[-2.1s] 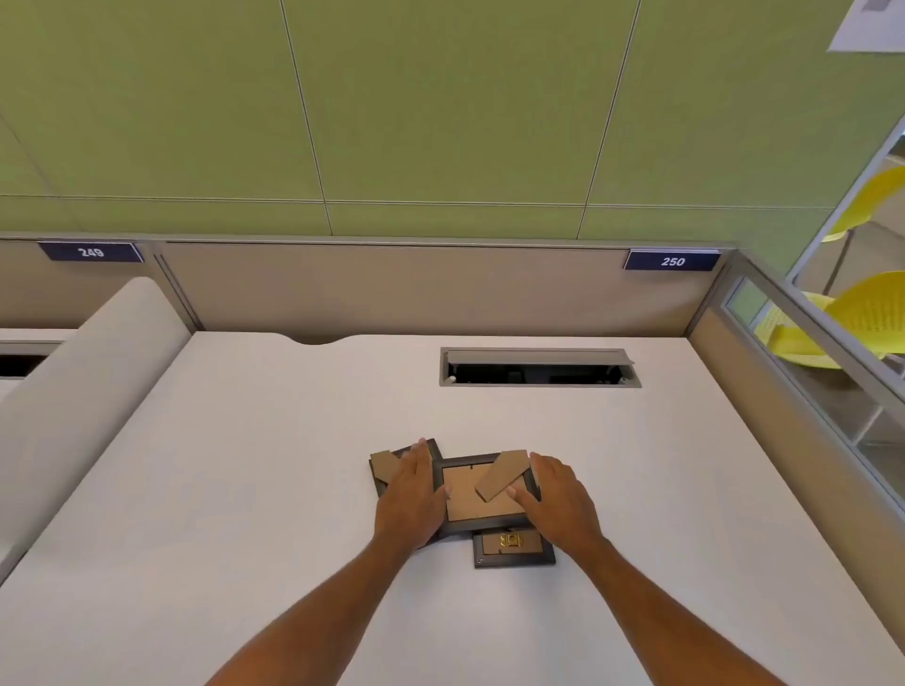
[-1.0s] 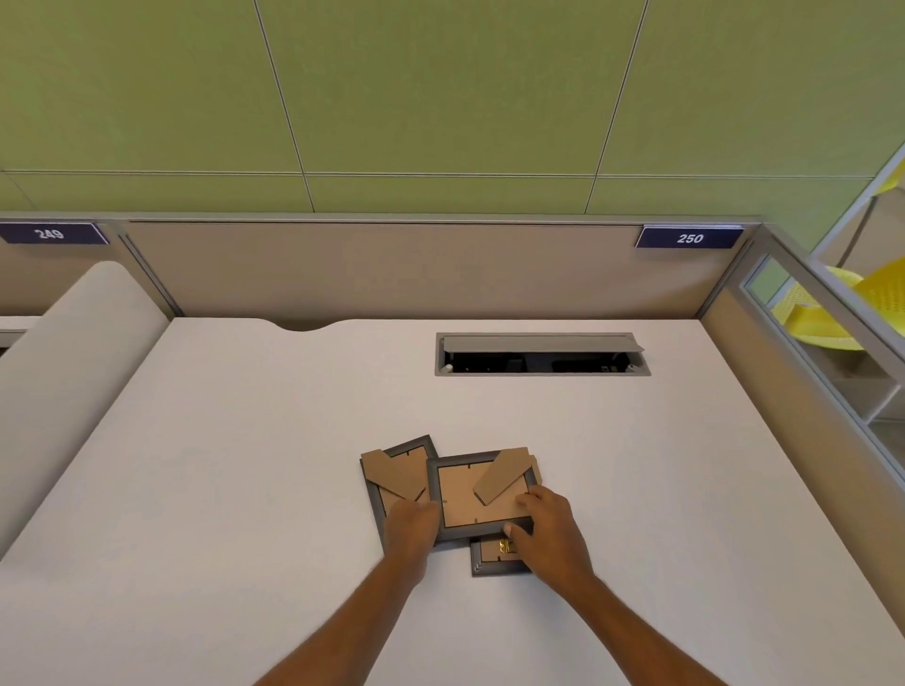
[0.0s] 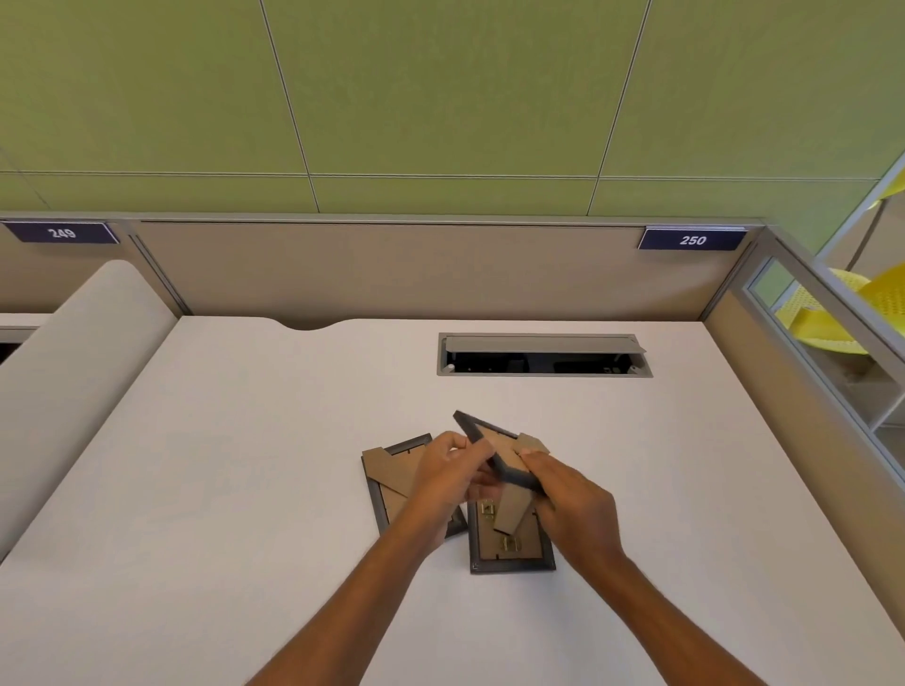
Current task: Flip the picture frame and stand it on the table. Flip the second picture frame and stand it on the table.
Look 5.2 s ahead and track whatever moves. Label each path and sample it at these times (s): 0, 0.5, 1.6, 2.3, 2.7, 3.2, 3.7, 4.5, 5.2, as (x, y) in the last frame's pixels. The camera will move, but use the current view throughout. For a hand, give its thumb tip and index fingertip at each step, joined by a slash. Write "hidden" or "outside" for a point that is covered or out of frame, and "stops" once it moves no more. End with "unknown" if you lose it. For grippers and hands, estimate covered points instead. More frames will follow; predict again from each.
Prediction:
reddish-brown picture frame with donut print: (501, 451) (538, 442) (581, 455) (613, 479) (632, 452) stops
left hand: (494, 439)/(484, 454) (472, 430)/(478, 438) (530, 448)/(538, 464) (573, 480)/(587, 465) (595, 450)/(608, 440) (598, 439)/(604, 433) (599, 433)/(587, 419) (469, 505)/(472, 493) (468, 546)/(482, 540)
right hand: (538, 479)/(532, 452) (558, 452)/(559, 433) (594, 456)/(594, 447) (623, 500)/(621, 476) (637, 465)/(640, 447) (635, 448)/(637, 435) (637, 465)/(645, 440) (562, 533)/(575, 516) (552, 547)/(555, 543)

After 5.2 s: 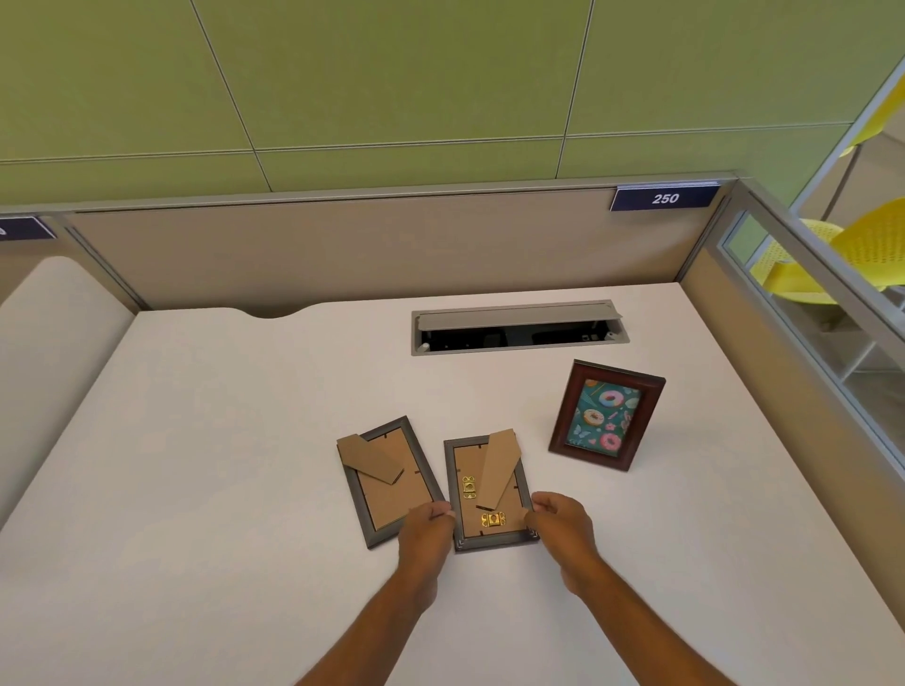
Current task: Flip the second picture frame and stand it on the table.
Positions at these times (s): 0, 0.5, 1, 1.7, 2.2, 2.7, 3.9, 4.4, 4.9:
black picture frame with flower print: (489, 491) (496, 473) (498, 457) (501, 458) (505, 465) (507, 465) (485, 425) stops
left hand: (448, 526)/(462, 519) (443, 504)/(457, 486) (459, 473)/(474, 450) (471, 436)/(480, 430) (475, 444)/(484, 428) (478, 453)/(487, 443) (458, 419)/(462, 407) (458, 414)/(456, 401) (374, 428)/(390, 435)
right hand: (532, 520)/(536, 516) (530, 487)/(537, 467) (531, 451)/(531, 453) (534, 422)/(530, 441) (525, 442)/(522, 441) (526, 456)/(528, 445) (509, 420)/(505, 403) (505, 435)/(514, 401) (483, 488)/(497, 452)

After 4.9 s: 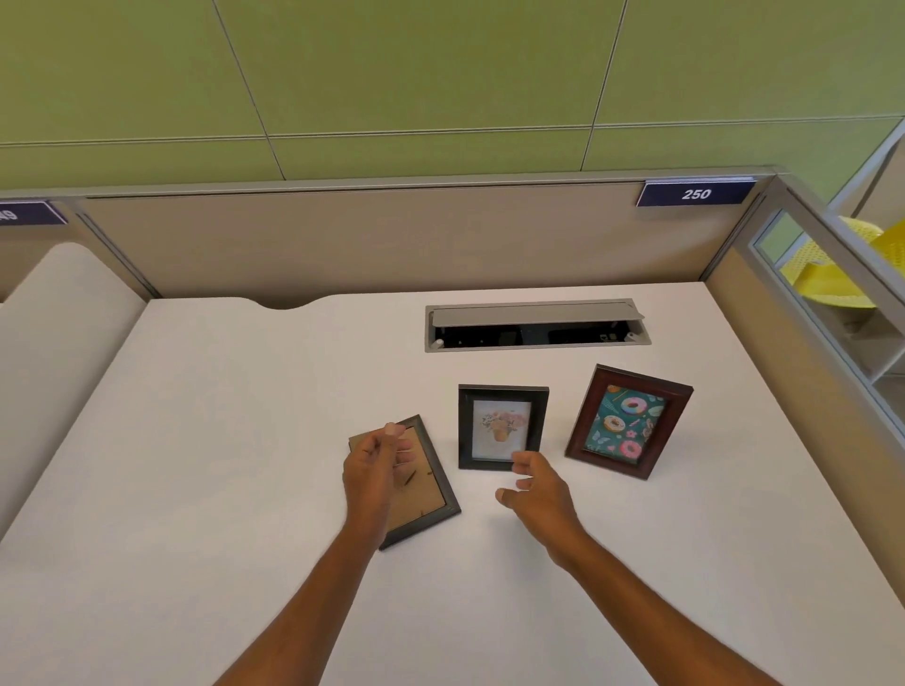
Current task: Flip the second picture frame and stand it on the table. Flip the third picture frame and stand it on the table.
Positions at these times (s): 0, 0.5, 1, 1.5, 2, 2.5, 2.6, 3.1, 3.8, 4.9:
dark brown picture frame with birthday print: (407, 482) (407, 482) (396, 485) (392, 474) (386, 485) (383, 487) (385, 491) (397, 497) (410, 490) (413, 480)
left hand: (388, 430)/(404, 437) (349, 499)/(366, 505) (348, 515)/(357, 522) (334, 527)/(349, 490) (353, 511)/(358, 484) (352, 481)/(355, 466) (354, 481)/(357, 466) (368, 485)/(376, 468) (380, 483)/(389, 469) (384, 529)/(363, 509)
right hand: (498, 494)/(513, 457) (441, 521)/(455, 480) (428, 514)/(440, 480) (432, 487)/(431, 462) (429, 471)/(422, 471) (432, 422)/(431, 461) (437, 421)/(432, 458) (450, 439)/(419, 476) (451, 446)/(434, 459) (498, 470)/(475, 496)

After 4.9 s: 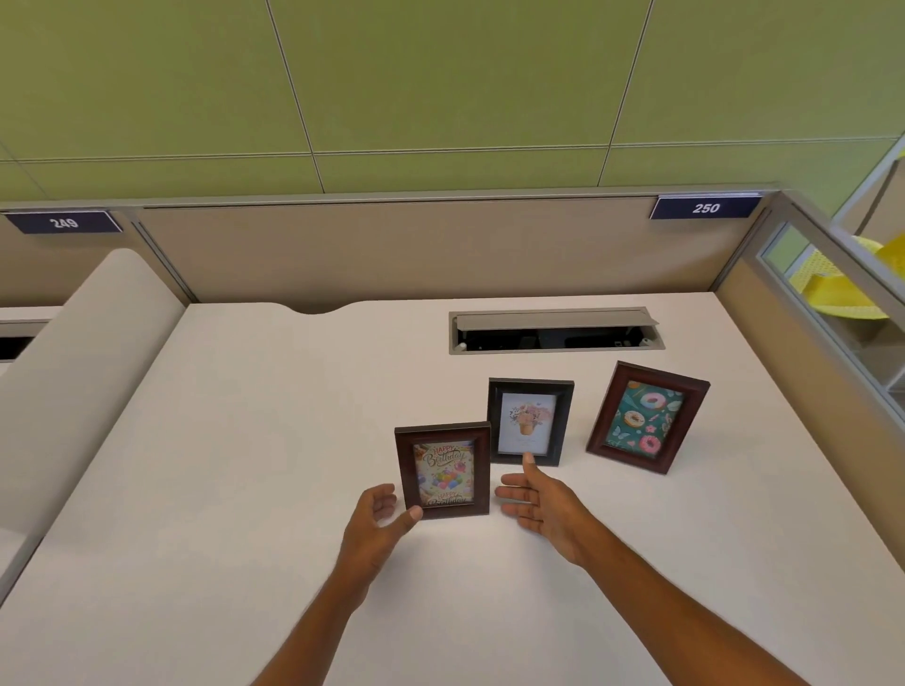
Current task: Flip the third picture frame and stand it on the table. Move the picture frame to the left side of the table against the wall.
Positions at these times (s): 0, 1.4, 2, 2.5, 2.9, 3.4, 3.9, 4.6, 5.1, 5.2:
reddish-brown picture frame with donut print: (646, 417) (646, 417) (652, 419) (679, 389) (651, 307) (476, 269) (260, 267) (189, 287) (193, 299) (192, 299)
left hand: (419, 513)/(397, 496) (639, 402)/(621, 406) (616, 400)/(622, 407) (651, 367)/(654, 373) (599, 287)/(654, 295) (400, 256)/(434, 263) (164, 264)/(213, 257) (112, 286)/(146, 276) (131, 303)/(153, 293) (134, 305)/(156, 295)
right hand: (526, 460)/(502, 486) (732, 397)/(684, 419) (719, 391)/(663, 402) (750, 348)/(684, 361) (723, 251)/(647, 272) (523, 194)/(467, 235) (292, 193)/(263, 240) (214, 237)/(196, 272) (212, 253)/(198, 285) (212, 255)/(198, 286)

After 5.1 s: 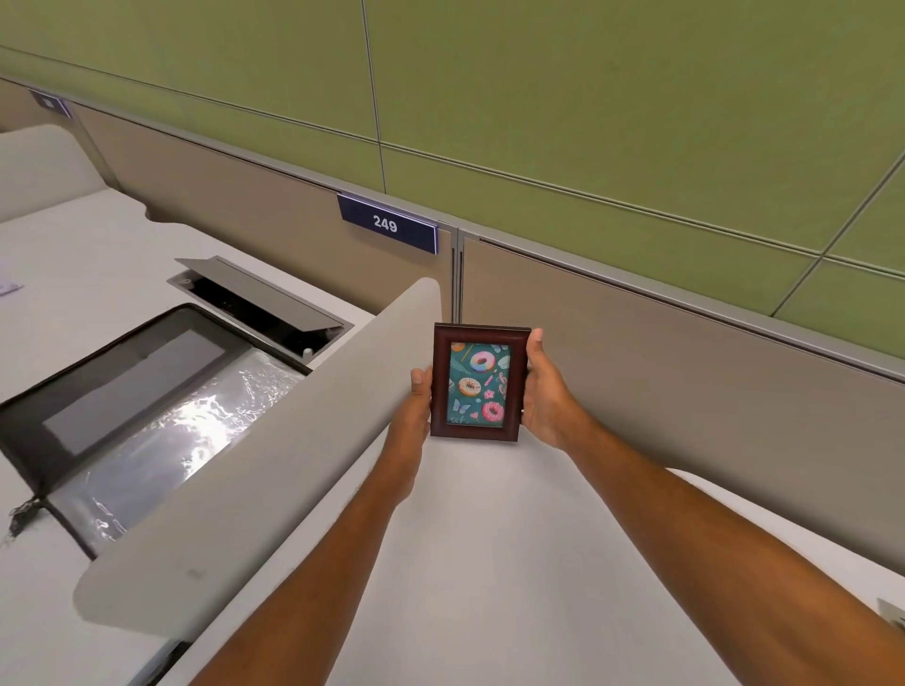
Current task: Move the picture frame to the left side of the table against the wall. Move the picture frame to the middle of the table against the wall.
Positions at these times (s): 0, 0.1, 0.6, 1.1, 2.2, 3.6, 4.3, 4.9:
black picture frame with flower print: outside outside outside outside outside outside outside (879, 605)
left hand: (417, 372)/(447, 368) (418, 373)/(447, 369) (419, 379)/(440, 372) (416, 462)/(422, 482) outside outside outside outside/(876, 527)
right hand: (535, 334)/(488, 361) (532, 334)/(487, 360) (527, 336)/(488, 362) (600, 378)/(559, 416) unknown

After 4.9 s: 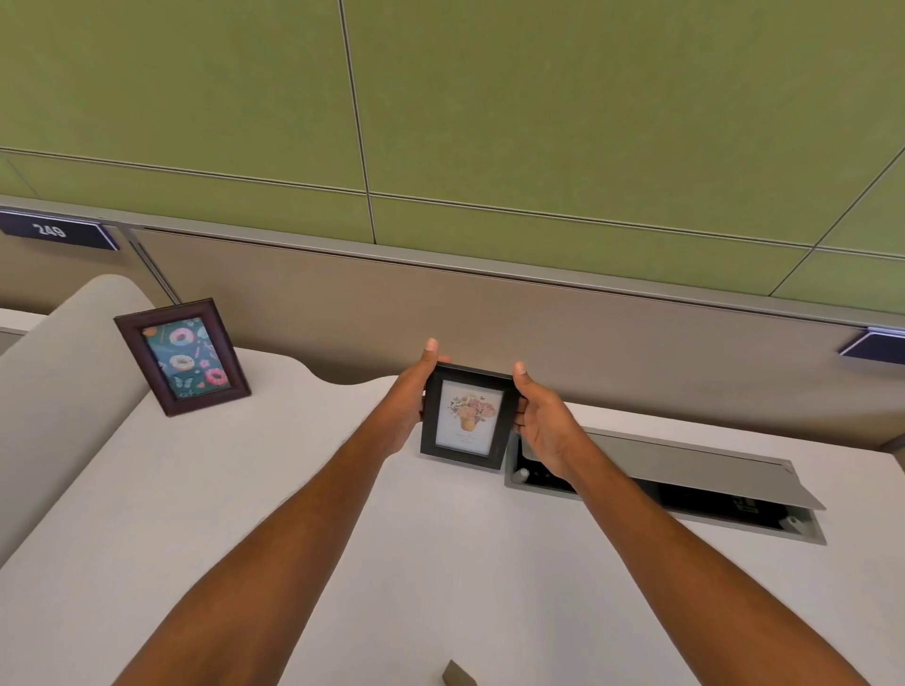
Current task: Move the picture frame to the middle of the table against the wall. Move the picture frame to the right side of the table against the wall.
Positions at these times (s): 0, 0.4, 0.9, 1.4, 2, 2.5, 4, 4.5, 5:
dark brown picture frame with birthday print: (458, 676) (458, 676) (458, 676) (458, 676) (458, 676) (468, 673) (776, 597) (873, 516) (856, 477)
left hand: (436, 341)/(458, 368) (431, 344)/(456, 373) (416, 364)/(427, 379) (353, 481)/(374, 479) (379, 676)/(414, 646) outside (850, 608)/(878, 641) outside outside
right hand: (514, 367)/(489, 380) (508, 370)/(486, 384) (522, 366)/(499, 385) (581, 411)/(536, 428) (665, 605)/(589, 607) outside outside outside outside

